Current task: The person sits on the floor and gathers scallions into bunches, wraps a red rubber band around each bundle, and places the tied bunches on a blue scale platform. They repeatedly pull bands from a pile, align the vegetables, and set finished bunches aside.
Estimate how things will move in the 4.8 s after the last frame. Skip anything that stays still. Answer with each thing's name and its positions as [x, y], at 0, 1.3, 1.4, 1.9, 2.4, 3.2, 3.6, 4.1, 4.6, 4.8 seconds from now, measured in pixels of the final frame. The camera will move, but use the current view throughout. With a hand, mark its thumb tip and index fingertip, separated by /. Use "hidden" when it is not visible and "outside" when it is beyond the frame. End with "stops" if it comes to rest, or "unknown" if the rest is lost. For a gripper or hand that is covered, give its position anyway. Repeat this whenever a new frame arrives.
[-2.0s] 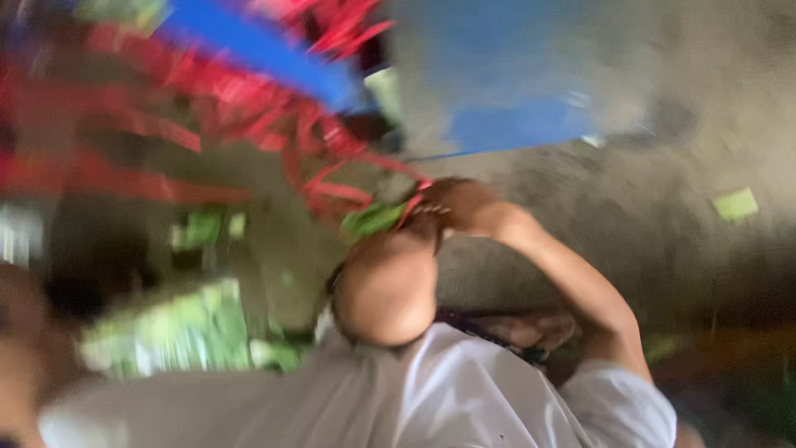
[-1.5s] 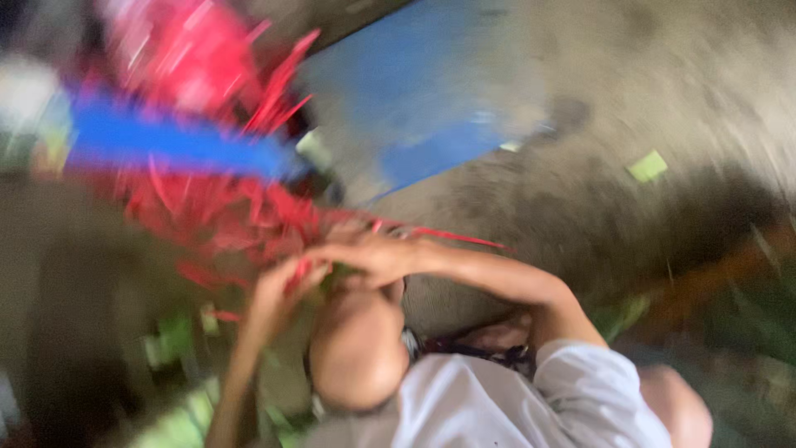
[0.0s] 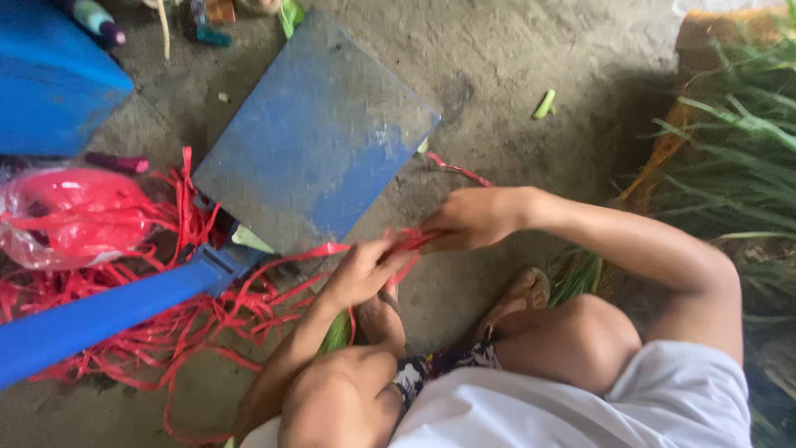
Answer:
red plastic tie strip: [404, 239] [415, 220] [418, 227] [413, 207] [332, 236] [351, 229] [335, 219] [372, 233] [359, 242] [352, 252]
left hand: [402, 257]/[405, 235] [401, 230]/[386, 207] [431, 237]/[411, 201] [404, 211]/[407, 209] [299, 251]/[302, 239] [368, 230]/[369, 226] [337, 240]/[332, 225] [373, 248]/[370, 238] [368, 249]/[362, 256] [362, 250]/[359, 255]
right hand: [436, 248]/[423, 239] [477, 203]/[469, 197] [450, 221]/[440, 213] [438, 199]/[431, 194] [372, 222]/[365, 226] [347, 215]/[351, 215] [365, 246]/[359, 251] [384, 219]/[379, 229] [379, 251]/[374, 246] [370, 246]/[362, 238]

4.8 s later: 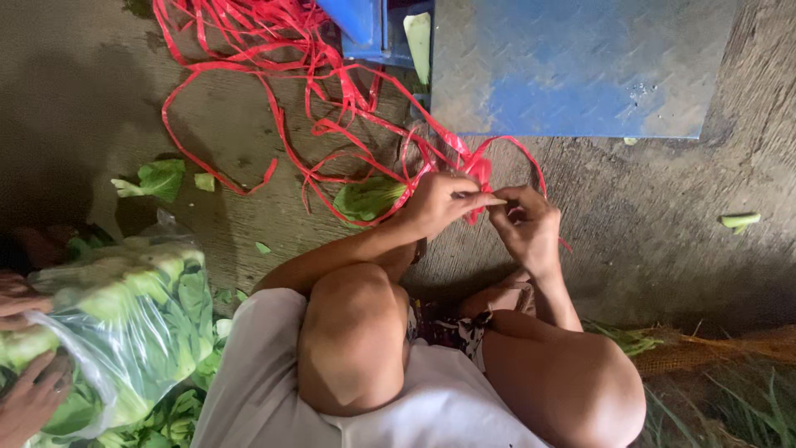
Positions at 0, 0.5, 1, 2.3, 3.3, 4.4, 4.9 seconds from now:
red plastic tie strip: [479, 193] [473, 193] [478, 196] [510, 206] [497, 209] [575, 116] [617, 121]
left hand: [493, 203]/[480, 202] [479, 208]/[474, 201] [480, 193]/[483, 180] [487, 202]/[479, 214] [496, 189]/[499, 196] [458, 1]/outside unknown
right hand: [497, 204]/[499, 192] [484, 210]/[485, 196] [488, 204]/[484, 192] [551, 201]/[555, 201] [515, 215]/[519, 189] [721, 167]/[698, 176] unknown

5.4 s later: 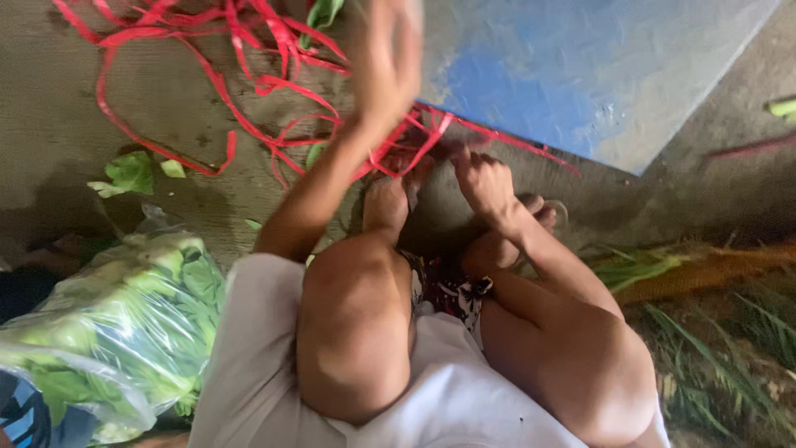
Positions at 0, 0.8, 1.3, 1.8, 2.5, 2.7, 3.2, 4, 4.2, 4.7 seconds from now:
red plastic tie strip: [429, 139] [472, 124] [570, 184] [569, 134] [518, 137] [484, 172] [524, 139] [541, 123] [540, 115] [515, 148]
left hand: [431, 62]/[428, 35] [240, 133]/[190, 57] [459, 197]/[477, 184] [277, 94]/[274, 79] [515, 118]/[539, 116] [518, 139]/[548, 91] [526, 165]/[543, 153] [510, 181]/[517, 172] [516, 171]/[520, 163] [507, 137]/[516, 126]
right hand: [465, 168]/[469, 153] [634, 224]/[633, 192] [709, 217]/[710, 203] unknown

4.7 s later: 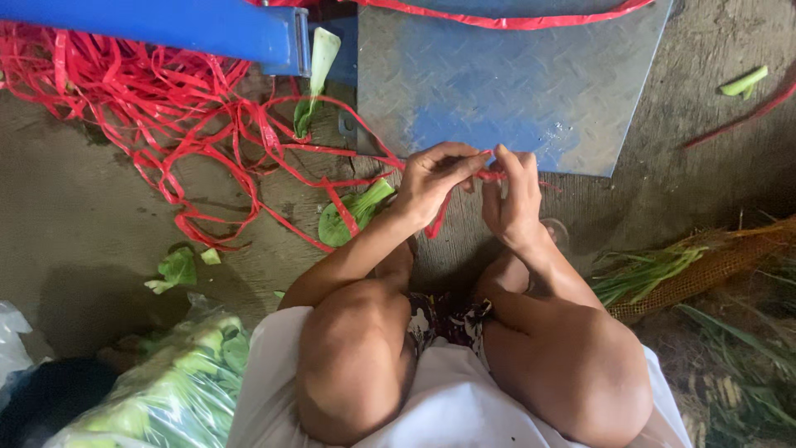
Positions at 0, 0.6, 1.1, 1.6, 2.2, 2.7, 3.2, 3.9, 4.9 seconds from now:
red plastic tie strip: [483, 172] [482, 182] [474, 160] [481, 169] [505, 179] [430, 191] [514, 131] [610, 129] [610, 129]
left hand: [473, 164]/[479, 153] [476, 189]/[471, 161] [461, 160]/[463, 143] [473, 167]/[480, 153] [487, 199]/[481, 181] [380, 138]/[386, 130] [273, 136]/[283, 129] [555, 235]/[573, 222] unknown
right hand: [494, 172]/[499, 151] [494, 186]/[494, 172] [478, 175]/[486, 161] [475, 182]/[494, 165] [552, 166]/[571, 158] [491, 256]/[473, 228] [701, 172]/[738, 145] [512, 374]/[515, 363] [605, 370]/[598, 379]

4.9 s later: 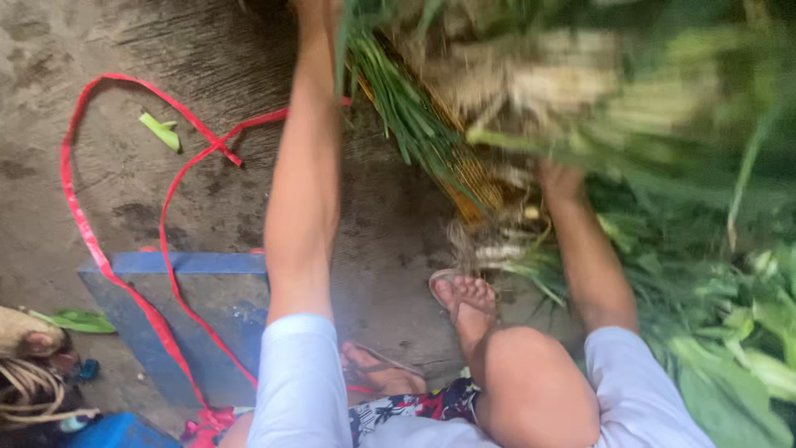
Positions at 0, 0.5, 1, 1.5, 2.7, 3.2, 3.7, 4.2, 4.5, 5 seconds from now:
bunch of thick scallions: [647, 81] [647, 81] outside [631, 28] [408, 186] [401, 191] [400, 192] [382, 197] [383, 192] [371, 183]
bunch of thin scallions: hidden hidden hidden [440, 43] [320, 240] stops
right hand: [529, 90]/[573, 67] [568, 177]/[585, 124] outside [506, 127]/[516, 72] [453, 215]/[447, 203] [457, 206]/[457, 180] [452, 259]/[454, 254] [435, 231]/[427, 217] [449, 268]/[446, 263] [394, 190]/[407, 182]

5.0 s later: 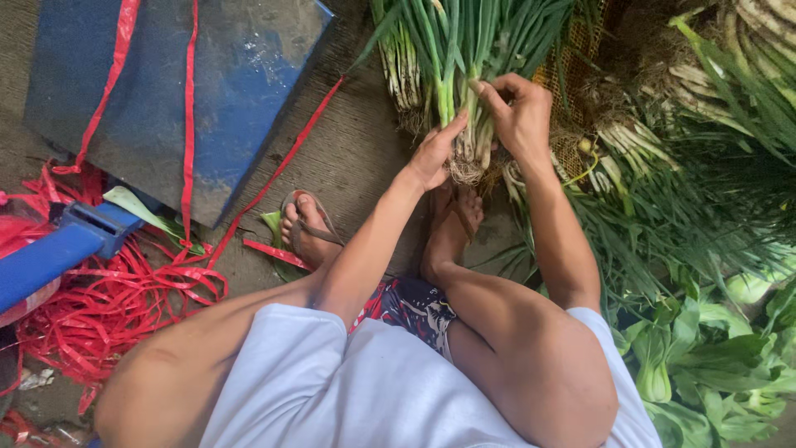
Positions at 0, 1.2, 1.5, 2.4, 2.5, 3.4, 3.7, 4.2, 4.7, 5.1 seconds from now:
left hand: [467, 108]/[488, 102] [459, 103]/[480, 80] [458, 98]/[481, 91] [445, 93]/[479, 94] [453, 86]/[490, 105] [458, 89]/[487, 110] [471, 94]/[500, 114] [453, 92]/[476, 79] [475, 111]/[482, 102] [468, 109]/[485, 107]
right hand: [476, 86]/[487, 89] [451, 180]/[458, 174] [476, 130]/[479, 111] [468, 122]/[467, 106] [466, 134]/[467, 113] [448, 157]/[472, 145] [466, 177]/[477, 171] [460, 173]/[463, 164] [485, 128]/[481, 122] [484, 122]/[488, 108]

